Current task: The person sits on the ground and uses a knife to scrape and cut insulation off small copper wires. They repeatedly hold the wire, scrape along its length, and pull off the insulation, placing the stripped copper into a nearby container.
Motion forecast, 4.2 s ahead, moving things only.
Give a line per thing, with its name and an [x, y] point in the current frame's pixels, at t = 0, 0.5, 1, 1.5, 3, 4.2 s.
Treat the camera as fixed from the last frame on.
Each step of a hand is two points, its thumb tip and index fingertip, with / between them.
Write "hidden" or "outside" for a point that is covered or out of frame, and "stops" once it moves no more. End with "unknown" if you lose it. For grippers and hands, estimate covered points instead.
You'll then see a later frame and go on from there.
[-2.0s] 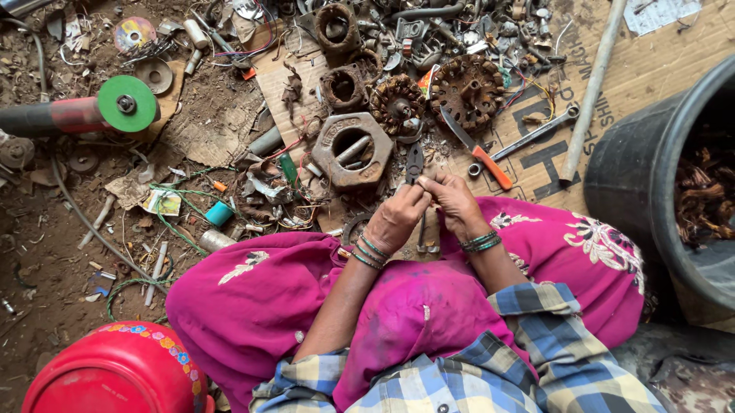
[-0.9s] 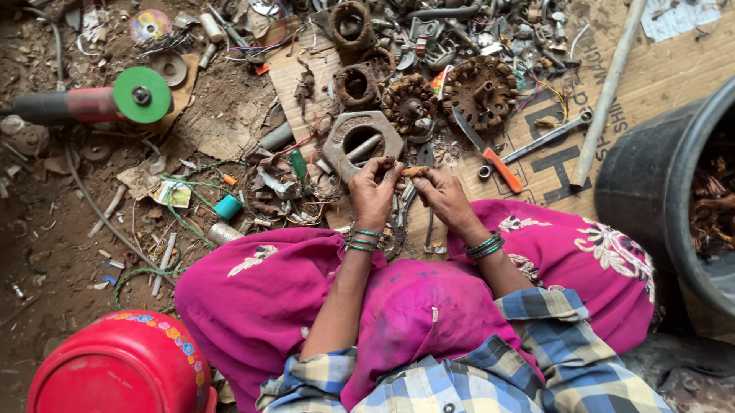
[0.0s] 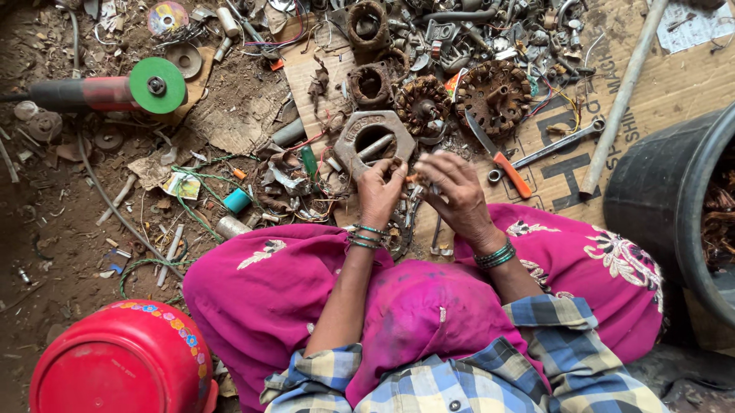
small copper wire bundle: [413, 178] [427, 186] [423, 175] [404, 175] [429, 184] [396, 165]
left hand: [405, 164]/[402, 162] [419, 176]/[420, 170] [412, 167]/[412, 158] [386, 156]/[384, 148] [419, 182]/[427, 168] [383, 155]/[385, 148]
right hand: [421, 191]/[419, 163] [434, 176]/[432, 181] [449, 169]/[441, 176] [424, 192]/[428, 192] [446, 169]/[442, 188] [430, 192]/[439, 152]

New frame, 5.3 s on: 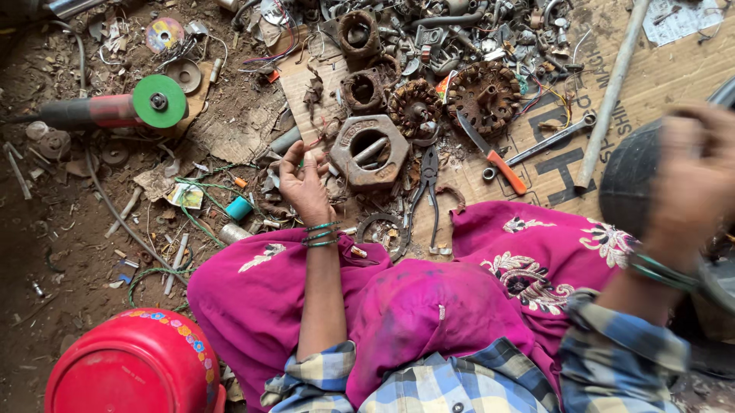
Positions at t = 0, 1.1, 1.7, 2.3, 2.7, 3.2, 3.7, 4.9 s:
small copper wire bundle: [312, 158] [438, 169] [438, 169] [440, 165] [424, 168] [429, 169] [415, 166] [426, 162]
left hand: [311, 152]/[303, 143] [439, 192]/[434, 161] [373, 153]/[383, 149] [434, 188]/[440, 178] [421, 175]/[422, 167] [420, 175]/[422, 163] [428, 180]/[401, 148] [430, 181]/[418, 151]

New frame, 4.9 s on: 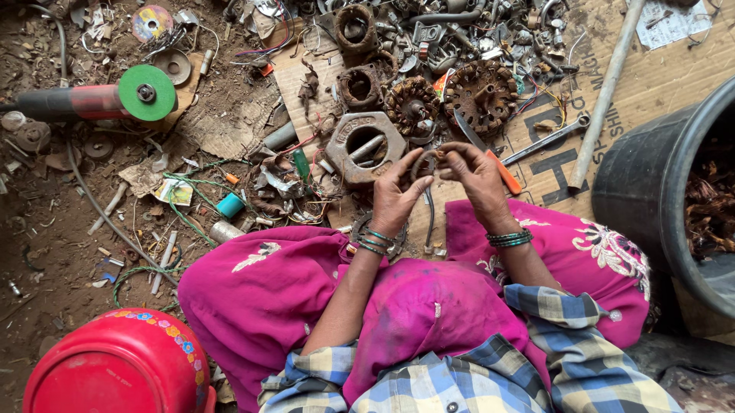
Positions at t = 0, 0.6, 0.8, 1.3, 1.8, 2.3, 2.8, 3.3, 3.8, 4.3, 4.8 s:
left hand: [431, 180]/[420, 149] [426, 174]/[437, 164] [417, 172]/[432, 166] [415, 171]/[422, 161] [427, 177]/[408, 140] [428, 180]/[412, 144] [429, 181]/[424, 153] [419, 176]/[427, 182] [409, 165]/[433, 175] [425, 178]/[430, 165] [418, 173]/[421, 167]
right hand: [451, 157]/[443, 150] [440, 165]/[438, 158] [453, 155]/[453, 151] [652, 135]/[643, 134] [444, 169]/[436, 165] [445, 171]/[437, 165] [446, 175]/[436, 171] [436, 176]/[432, 172] [444, 171]/[438, 155] [448, 165]/[450, 146] [443, 166]/[436, 158]

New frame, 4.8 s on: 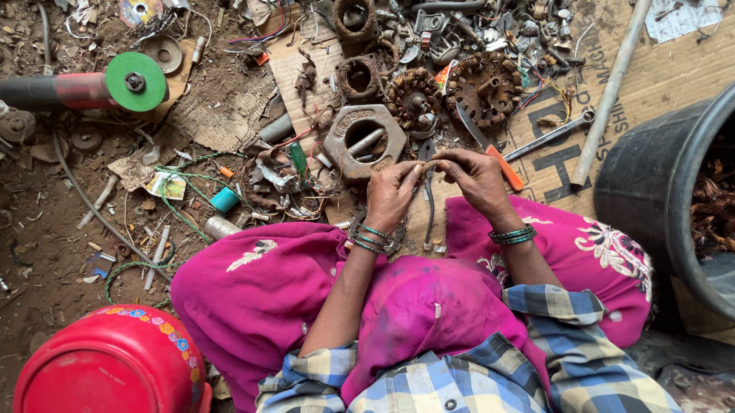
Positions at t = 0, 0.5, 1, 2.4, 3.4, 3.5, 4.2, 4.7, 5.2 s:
small copper wire bundle: [428, 164] [431, 163] [428, 165] [417, 169] [441, 155] [443, 155] [441, 164] [419, 183] [443, 159]
left hand: [419, 169]/[421, 162] [421, 171]/[422, 166] [422, 162]/[419, 161] [402, 160]/[408, 160] [433, 183]/[433, 166] [431, 181]/[433, 165] [420, 179]/[437, 165] [404, 156]/[400, 152] [404, 151]/[402, 152]
right hand: [444, 162]/[437, 154] [445, 162]/[437, 154] [435, 161]/[431, 168] [424, 171]/[427, 159] [454, 154]/[440, 166] [451, 157]/[442, 163] [451, 155]/[442, 162] [420, 178]/[416, 179] [456, 149]/[448, 142]

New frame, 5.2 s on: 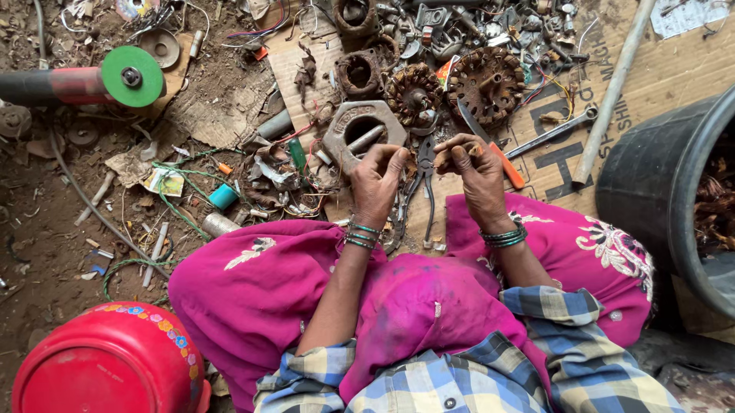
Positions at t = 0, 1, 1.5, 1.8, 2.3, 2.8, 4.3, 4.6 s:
small copper wire bundle: [443, 159] [429, 165] [430, 163] [427, 162] [433, 167] [430, 167] [421, 151] [424, 147]
left hand: [403, 152]/[402, 152] [403, 156]/[405, 150] [390, 150]/[392, 150] [409, 158]/[411, 152] [412, 162]/[413, 159] [415, 166]/[413, 164] [407, 144]/[408, 147] [409, 140]/[409, 144]
right hand: [456, 150]/[448, 143] [434, 168]/[423, 144] [446, 160]/[422, 160] [448, 159]/[426, 159] [433, 167]/[423, 160] [442, 162]/[429, 162] [442, 147]/[426, 153] [445, 144]/[429, 150]

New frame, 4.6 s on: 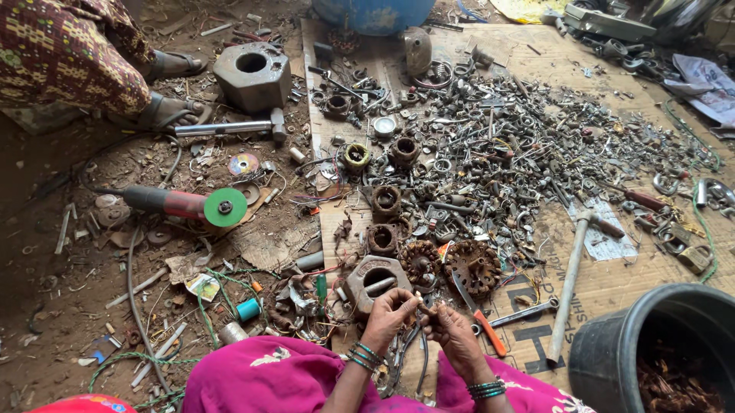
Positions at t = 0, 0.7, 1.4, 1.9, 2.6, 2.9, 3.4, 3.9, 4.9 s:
small copper wire bundle: [426, 307] [422, 318] [422, 325] [423, 320] [422, 316] [441, 305] [439, 310] [433, 309] [429, 305]
left hand: [416, 299]/[415, 302] [419, 303]/[422, 296] [426, 313]/[425, 296] [426, 305]/[426, 298] [421, 301]/[425, 289] [431, 316]/[427, 292] [425, 312]/[431, 310] [426, 312]/[427, 303] [423, 307]/[423, 296]
right hand: [442, 309]/[430, 312] [431, 319]/[426, 317] [423, 332]/[414, 332] [423, 333]/[421, 333] [430, 322]/[417, 320] [442, 314]/[437, 307] [456, 306]/[445, 306] [445, 311]/[436, 306] [440, 314]/[430, 305]

